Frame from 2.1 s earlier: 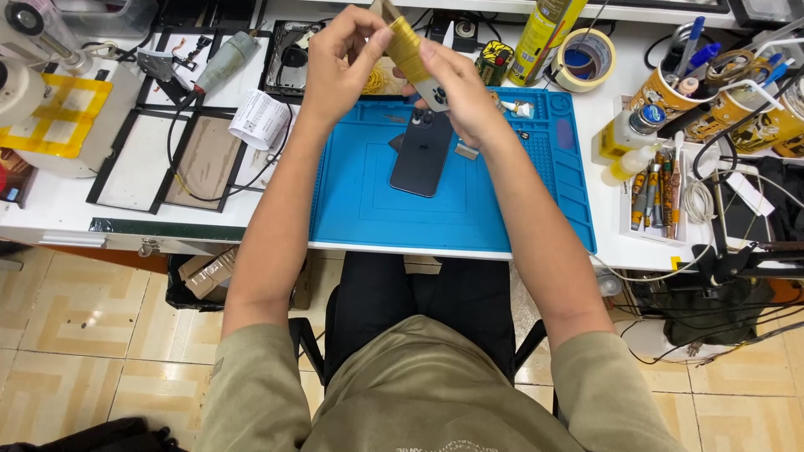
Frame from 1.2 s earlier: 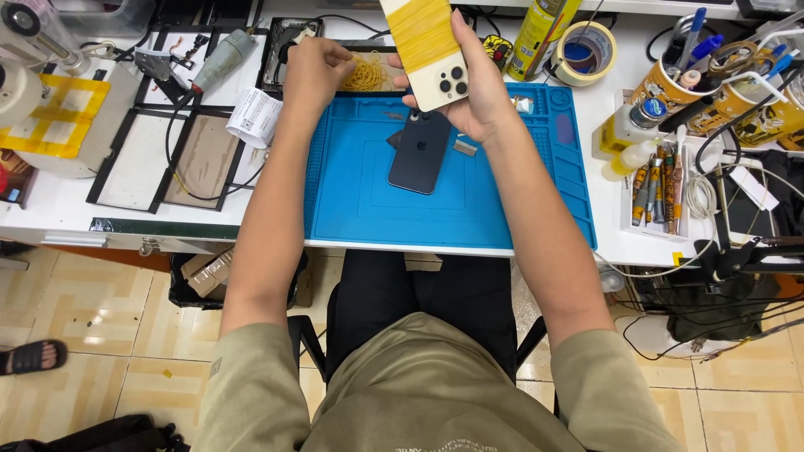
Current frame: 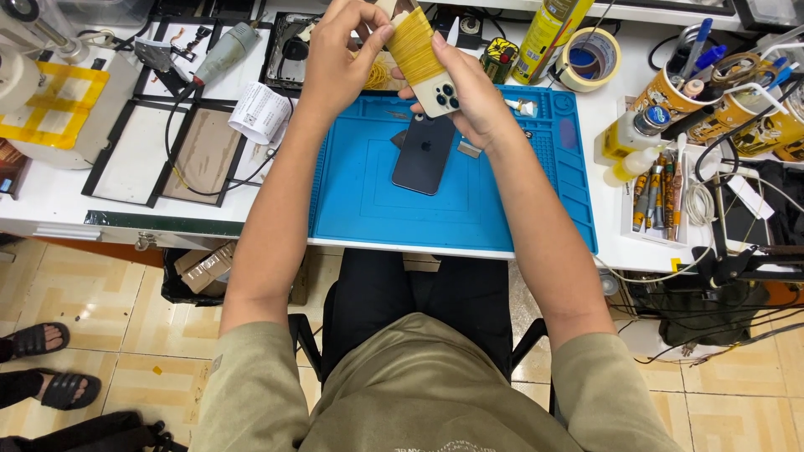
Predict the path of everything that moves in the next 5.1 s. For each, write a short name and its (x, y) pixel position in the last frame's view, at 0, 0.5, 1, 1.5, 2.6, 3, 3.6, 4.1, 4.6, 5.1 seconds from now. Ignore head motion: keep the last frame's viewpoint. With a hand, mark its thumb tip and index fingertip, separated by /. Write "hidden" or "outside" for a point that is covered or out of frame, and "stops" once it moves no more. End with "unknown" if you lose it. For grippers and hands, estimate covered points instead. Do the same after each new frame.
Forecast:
gold smartphone wrapped in yellow rubber bands: (416, 49) (426, 43) (409, 56) (422, 43) (421, 45) (401, 66) (417, 47) stops
left hand: (387, 26)/(387, 31) (396, 31)/(397, 23) outside (359, 53)/(355, 57) (388, 28)/(388, 30) (383, 20)/(384, 23) (358, 37)/(358, 44) (391, 26)/(385, 27) (383, 18)/(384, 23) (396, 28)/(392, 31)
right hand: (434, 41)/(402, 48) (451, 32)/(410, 35) (434, 44)/(398, 54) (451, 32)/(408, 36) (444, 35)/(409, 37) (413, 64)/(401, 51) (445, 36)/(405, 44) (434, 38)/(400, 45) (440, 34)/(405, 45) (435, 39)/(405, 45)

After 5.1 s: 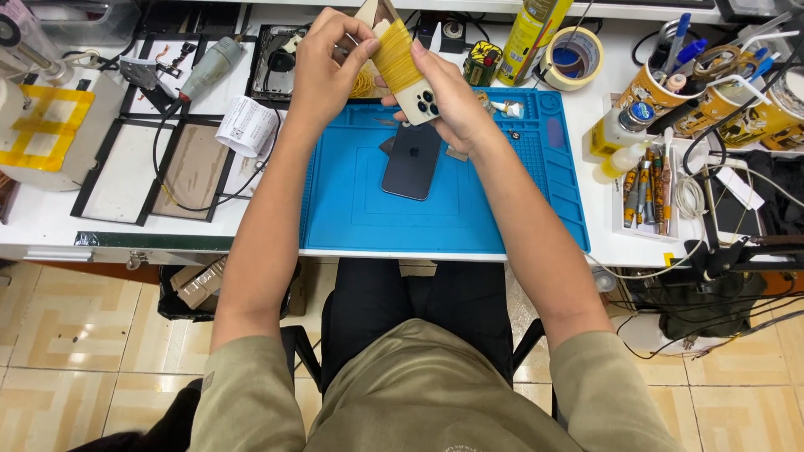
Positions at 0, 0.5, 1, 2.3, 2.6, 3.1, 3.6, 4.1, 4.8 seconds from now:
gold smartphone wrapped in yellow rubber bands: (398, 59) (396, 58) (405, 48) (397, 54) (393, 58) (397, 57) (397, 59) (413, 44) (404, 52)
left hand: (375, 39)/(372, 42) (367, 41)/(364, 42) (377, 43)/(371, 46) (373, 36)/(370, 37) (366, 39)/(368, 44) (367, 40)/(366, 41) (383, 45)/(383, 47) (310, 13)/(314, 15) (359, 30)/(353, 26)
right hand: (413, 49)/(385, 56) (415, 46)/(385, 55) (429, 38)/(395, 41) (414, 45)/(386, 49) (407, 49)/(382, 55) (415, 44)/(387, 53) (408, 51)/(388, 47) (443, 33)/(401, 36) (430, 38)/(392, 44)

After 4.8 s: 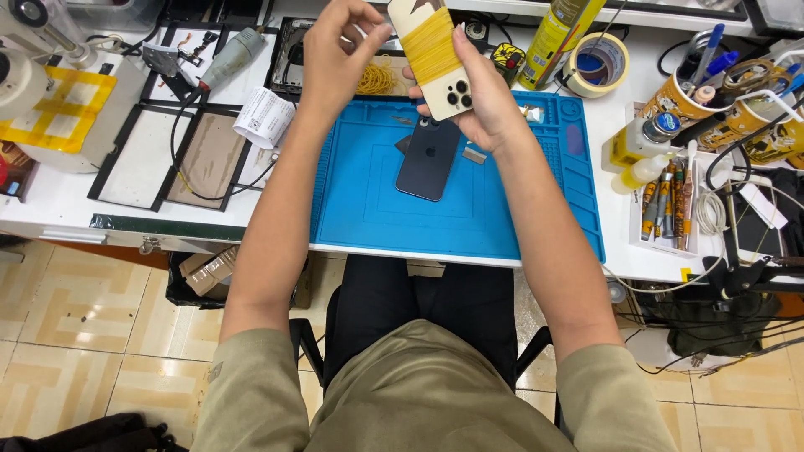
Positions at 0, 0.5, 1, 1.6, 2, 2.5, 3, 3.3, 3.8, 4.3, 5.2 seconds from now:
gold smartphone wrapped in yellow rubber bands: (430, 50) (421, 59) (421, 62) (441, 46) (431, 48) (425, 59) (411, 56) (415, 64) (432, 50) (425, 58) (423, 61)
left hand: (385, 27)/(380, 23) (399, 40)/(397, 43) (404, 38)/(406, 41) (373, 39)/(374, 44) (370, 11)/(361, 14) (400, 36)/(398, 42) (395, 27)/(396, 30) outside (350, 63)/(345, 61) (407, 39)/(403, 41) (409, 43)/(411, 45)
right hand: (458, 37)/(417, 42) (439, 47)/(410, 54) (433, 51)/(417, 48) (473, 34)/(424, 36) (460, 36)/(417, 41) (443, 45)/(412, 54) (422, 63)/(406, 42) (436, 53)/(404, 61) (461, 36)/(421, 40) (443, 45)/(414, 50) (433, 51)/(412, 51)

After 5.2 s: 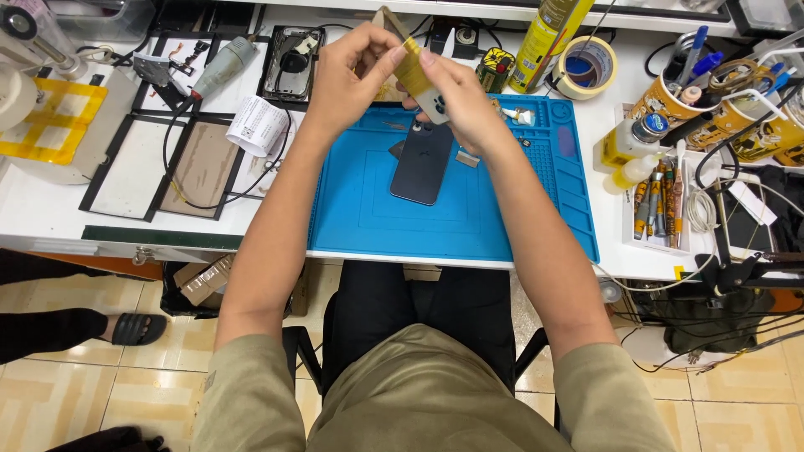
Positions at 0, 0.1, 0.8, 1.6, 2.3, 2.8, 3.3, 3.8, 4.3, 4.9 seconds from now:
gold smartphone wrapped in yellow rubber bands: (412, 68) (395, 74) (423, 56) (410, 62) (401, 59) (439, 42) (426, 49) (416, 59) (406, 59) (446, 40)
left hand: (398, 50)/(400, 52) (372, 26)/(371, 35) (345, 75)/(338, 77) (390, 42)/(389, 48) (380, 26)/(382, 29) (374, 40)/(378, 47) (371, 26)/(367, 28) (393, 44)/(391, 50) (384, 36)/(386, 41) (340, 9)/(350, 15)
right hand: (422, 58)/(401, 58) (408, 74)/(391, 65) (452, 40)/(410, 48) (426, 47)/(400, 56) (413, 67)/(399, 44) (467, 33)/(424, 33) (449, 38)/(413, 42) (432, 50)/(401, 55) (411, 68)/(399, 41) (485, 24)/(418, 30)

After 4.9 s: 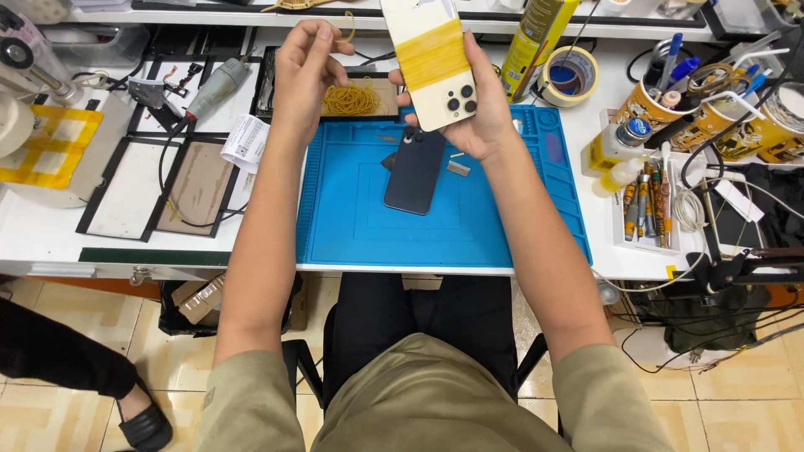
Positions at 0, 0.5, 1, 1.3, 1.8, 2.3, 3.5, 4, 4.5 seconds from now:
gold smartphone wrapped in yellow rubber bands: (431, 56) (416, 68) (407, 67) (402, 76) (411, 67) (400, 80) (405, 76) (410, 66) (389, 90)
yellow rubber band: (348, 26) (351, 88) hidden hidden hidden hidden hidden hidden hidden
yellow rubber band: hidden hidden hidden hidden (396, 71) (289, 10) hidden hidden hidden
yellow rubber band: hidden hidden hidden hidden hidden hidden hidden (396, 68) (305, 21)
left hand: (328, 31)/(338, 37) (353, 76)/(352, 80) (369, 52)/(365, 46) (385, 65)/(383, 71) (390, 70)/(391, 75) (284, 18)/(289, 18) (386, 66)/(384, 72) (388, 70)/(392, 71) (303, 26)/(306, 28)
right hand: (467, 41)/(403, 48) (451, 51)/(394, 60) (428, 62)/(393, 61) (418, 69)/(393, 72) (432, 60)/(402, 58) (427, 65)/(389, 80) (420, 67)/(393, 69) (435, 59)/(402, 59) (410, 81)/(382, 80)

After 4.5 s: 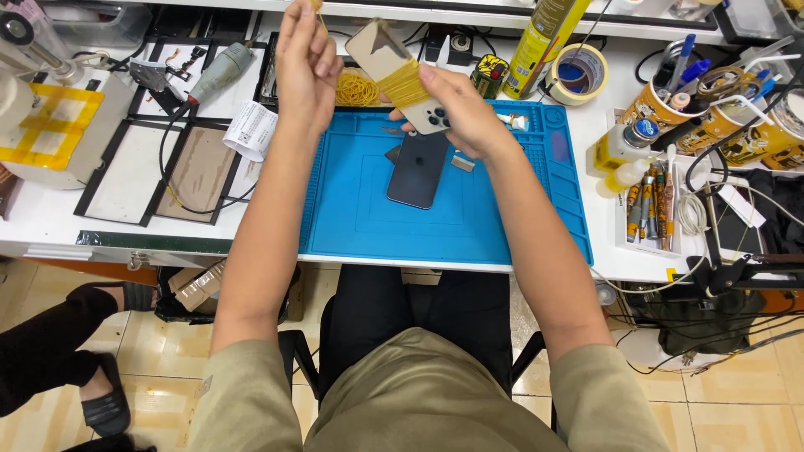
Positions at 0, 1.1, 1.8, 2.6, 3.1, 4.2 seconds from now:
gold smartphone wrapped in yellow rubber bands: (397, 79) (422, 55) (410, 68) (403, 70) (421, 78) (416, 67)
left hand: (312, 10)/(315, 12) (343, 36)/(335, 40) (392, 56)/(390, 61) (334, 18)/(341, 21) (343, 29)/(346, 32) (400, 60)/(399, 64)
right hand: (420, 70)/(390, 69) (451, 44)/(413, 45) (429, 58)/(400, 63) (427, 65)/(393, 67) (437, 59)/(414, 74) (431, 54)/(403, 62)

